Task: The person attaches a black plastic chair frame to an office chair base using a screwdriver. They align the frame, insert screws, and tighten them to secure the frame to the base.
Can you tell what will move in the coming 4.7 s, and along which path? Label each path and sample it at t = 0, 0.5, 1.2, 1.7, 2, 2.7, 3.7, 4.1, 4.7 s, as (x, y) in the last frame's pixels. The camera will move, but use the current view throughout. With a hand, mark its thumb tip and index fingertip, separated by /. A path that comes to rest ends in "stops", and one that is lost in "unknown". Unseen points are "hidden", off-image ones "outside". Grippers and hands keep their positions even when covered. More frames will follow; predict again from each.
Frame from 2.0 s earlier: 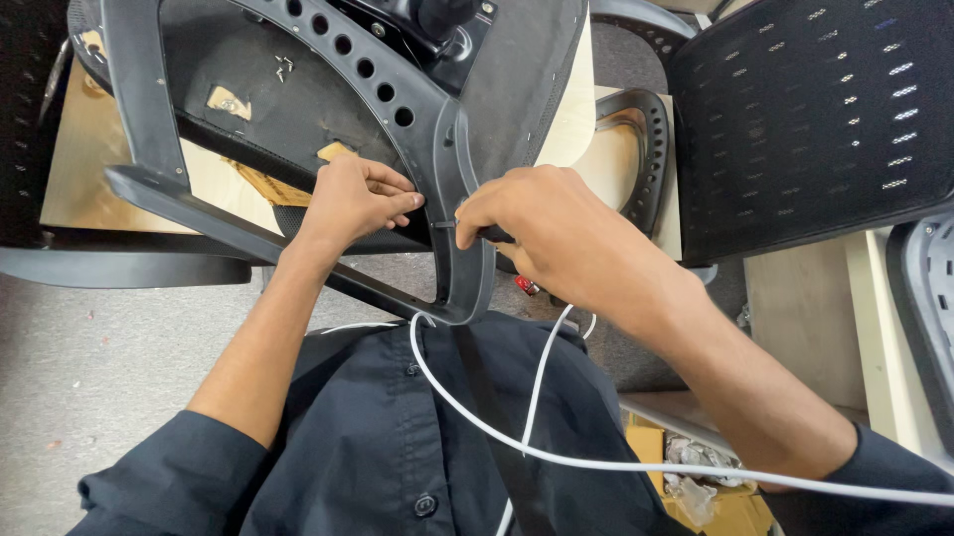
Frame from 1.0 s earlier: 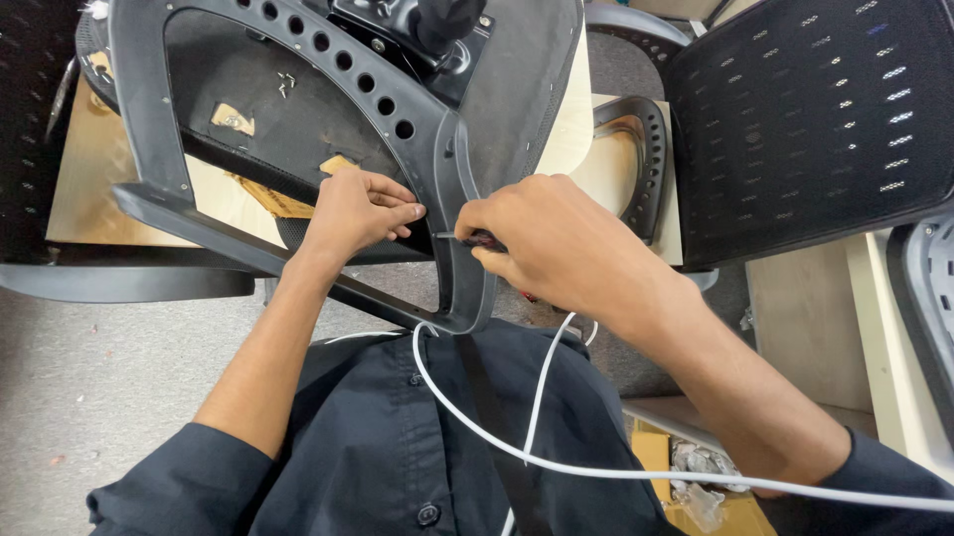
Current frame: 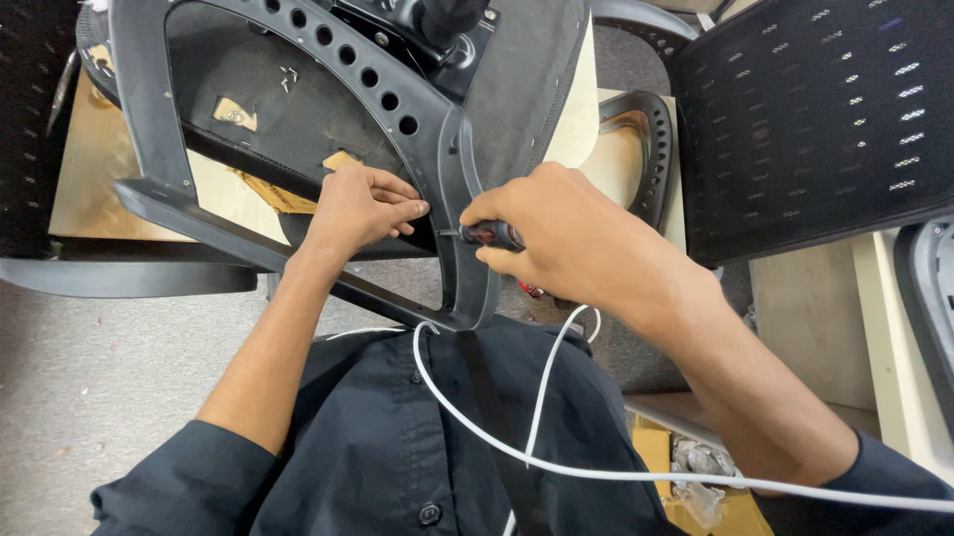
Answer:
right hand: (483, 258)/(474, 225) (472, 241)/(491, 219) (467, 246)/(493, 233) (473, 268)/(480, 221) (469, 246)/(482, 208) (463, 248)/(482, 209) (469, 262)/(463, 217) (455, 268)/(497, 242) (490, 266)/(459, 241)

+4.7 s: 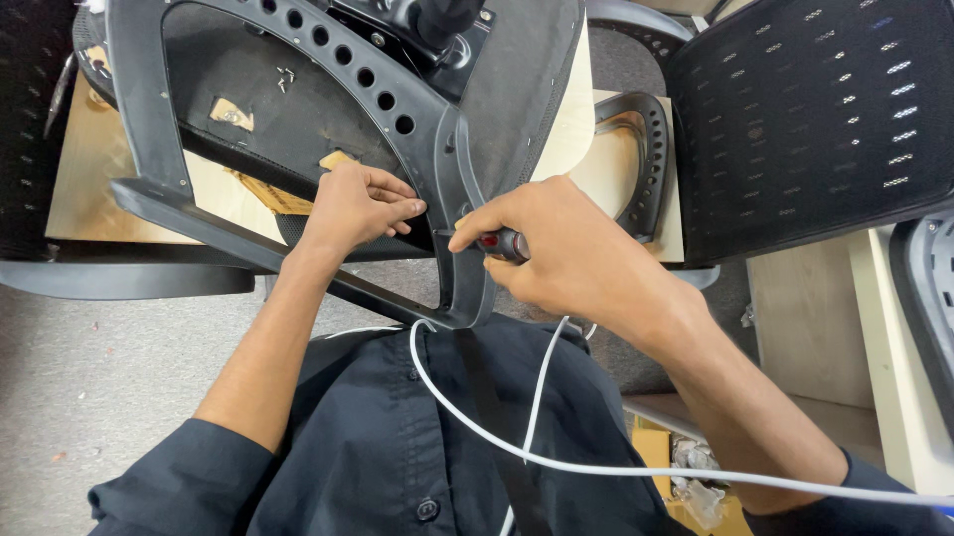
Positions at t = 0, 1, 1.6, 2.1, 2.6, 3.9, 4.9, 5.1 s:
right hand: (488, 263)/(457, 238) (451, 269)/(474, 217) (469, 263)/(465, 222) (475, 256)/(463, 225) (463, 252)/(478, 213) (458, 270)/(461, 214) (464, 250)/(473, 216) (487, 258)/(472, 234)

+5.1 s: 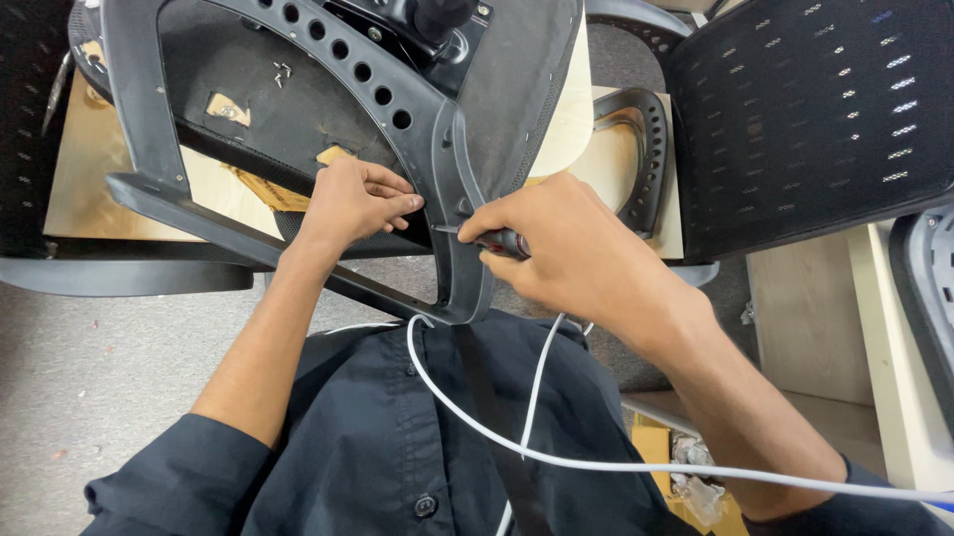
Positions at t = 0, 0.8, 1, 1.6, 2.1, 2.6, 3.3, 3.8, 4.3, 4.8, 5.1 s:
black and red screwdriver: (490, 240) (489, 234) (491, 238) (494, 222) (490, 228) (491, 222) (492, 223) (493, 219) (493, 225) (505, 219) (508, 219)
right hand: (487, 256)/(471, 232) (483, 248)/(472, 220) (487, 253)/(460, 217) (480, 228)/(480, 202) (486, 243)/(464, 192) (485, 235)/(478, 198) (482, 236)/(475, 212) (465, 240)/(490, 214) (494, 245)/(481, 219) (496, 237)/(496, 206) (498, 234)/(500, 206)

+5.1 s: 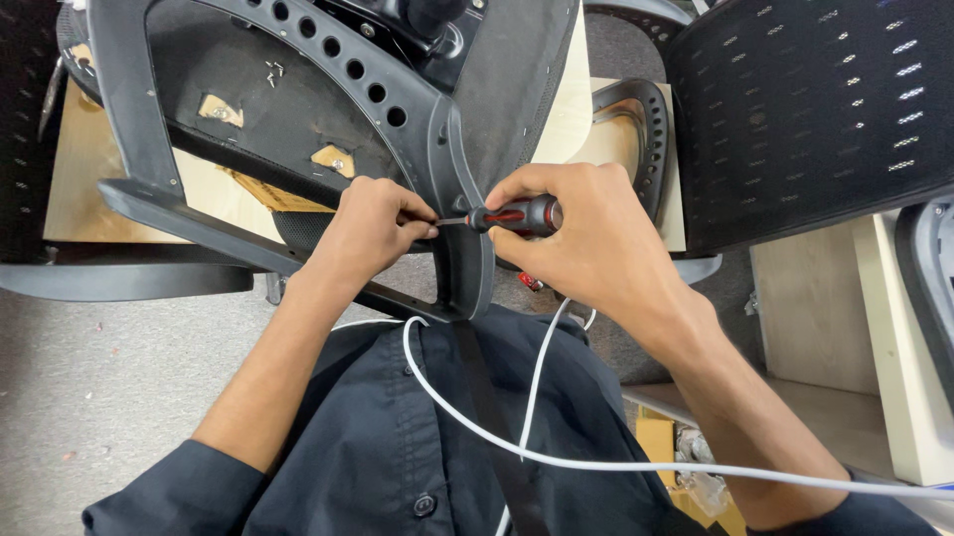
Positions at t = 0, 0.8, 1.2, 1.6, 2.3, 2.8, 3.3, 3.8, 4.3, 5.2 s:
black and red screwdriver: (501, 217) (528, 193) (525, 198) (521, 199) (501, 187) (481, 192) (477, 194) (475, 195) (490, 202) (474, 162)
black plastic armrest frame with holes: (396, 127) (396, 127) (396, 127) (396, 127) (396, 127) (411, 130) (409, 132) (408, 133) (413, 143) (399, 192)
left hand: (434, 228)/(433, 211) (428, 206)/(420, 205) (297, 94)/(286, 98) (277, 77)/(272, 84) (272, 182)/(232, 135) (289, 225)/(129, 203) (285, 234)/(210, 213) (282, 236)/(238, 202) (272, 229)/(229, 189) (233, 235)/(207, 189)
right hand: (492, 233)/(493, 205) (518, 208)/(521, 176) (517, 214)/(515, 183) (511, 214)/(510, 184) (521, 168)/(534, 153) (513, 168)/(535, 163) (506, 170)/(517, 161) (498, 176)/(512, 163) (488, 203)/(505, 177) (459, 172)/(475, 139)

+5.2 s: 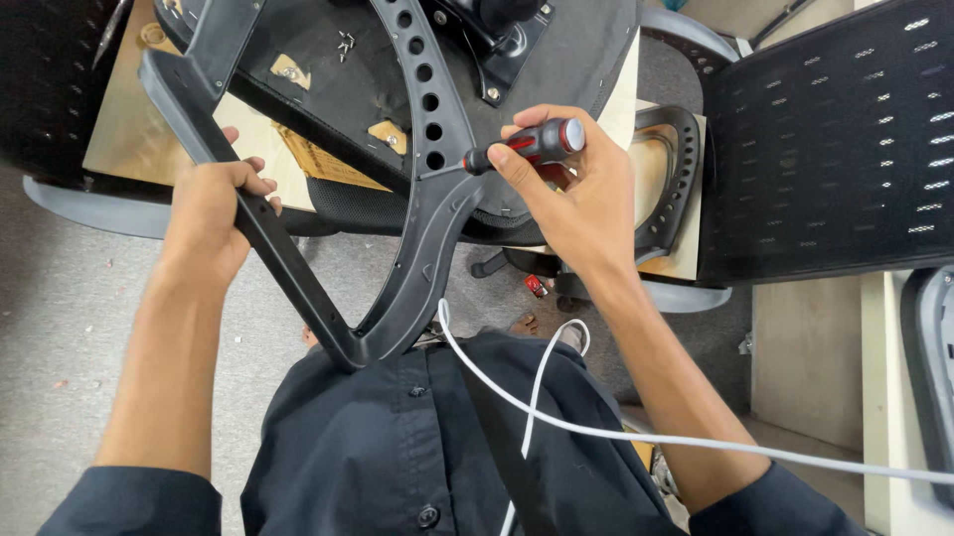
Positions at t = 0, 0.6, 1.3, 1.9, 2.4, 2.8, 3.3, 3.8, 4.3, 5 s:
black and red screwdriver: (516, 147) (482, 115) (440, 153) (441, 146) (439, 162) (430, 157) (428, 148) (421, 167) (396, 157) (424, 160)
black plastic armrest frame with holes: (431, 168) (422, 161) (421, 107) (401, 98) (413, 84) stops
left hand: (256, 186)/(235, 137) (361, 197)/(345, 145) (427, 205)/(405, 143) (420, 191)/(401, 131) (417, 172)/(419, 153) (407, 178)/(418, 148) (421, 171)/(398, 108) (414, 177)/(404, 139) (411, 165)/(393, 135) (404, 180)/(392, 98)
right hand: (499, 155)/(519, 124) (440, 130)/(463, 90) (424, 170)/(424, 136) (429, 166)/(418, 138) (422, 175)/(414, 145) (404, 172)/(406, 125) (415, 168)/(402, 115) (419, 183)/(397, 132) (407, 175)/(389, 124) (402, 168)/(398, 118)

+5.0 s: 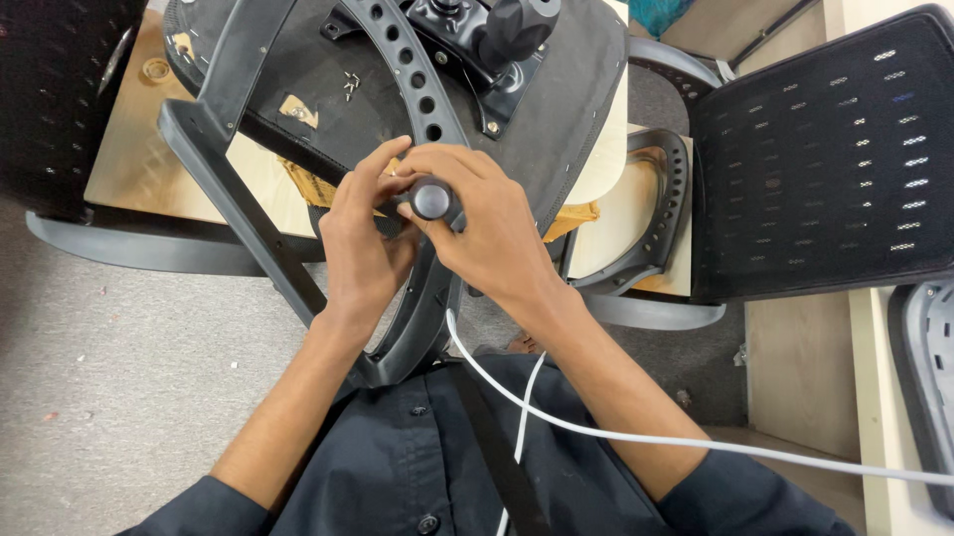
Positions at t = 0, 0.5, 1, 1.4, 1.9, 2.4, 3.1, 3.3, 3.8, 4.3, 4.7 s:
black and red screwdriver: (429, 199) (424, 207) (442, 217) (433, 207) (438, 218) (424, 209) (404, 223) (394, 217) (415, 243) (411, 199) (385, 216)
black plastic armrest frame with holes: (431, 140) (431, 140) (431, 140) (431, 140) (431, 140) (431, 140) (446, 164) (449, 195) (451, 208) stops
left hand: (409, 216)/(399, 143) (420, 217)/(405, 152) (428, 212)/(375, 132) (427, 209)/(386, 131) (427, 217)/(394, 141) (424, 216)/(416, 158) (410, 225)/(414, 177) (413, 217)/(405, 168) (421, 248)/(428, 225) (429, 193)/(413, 187) (408, 204)/(375, 172)
right hand: (409, 209)/(406, 164) (427, 215)/(415, 171) (407, 218)/(418, 177) (410, 212)/(422, 174) (435, 221)/(420, 180) (432, 218)/(416, 174) (435, 220)/(425, 176) (444, 220)/(442, 152) (453, 166)/(467, 125) (456, 156)/(464, 135) (455, 157)/(463, 136)

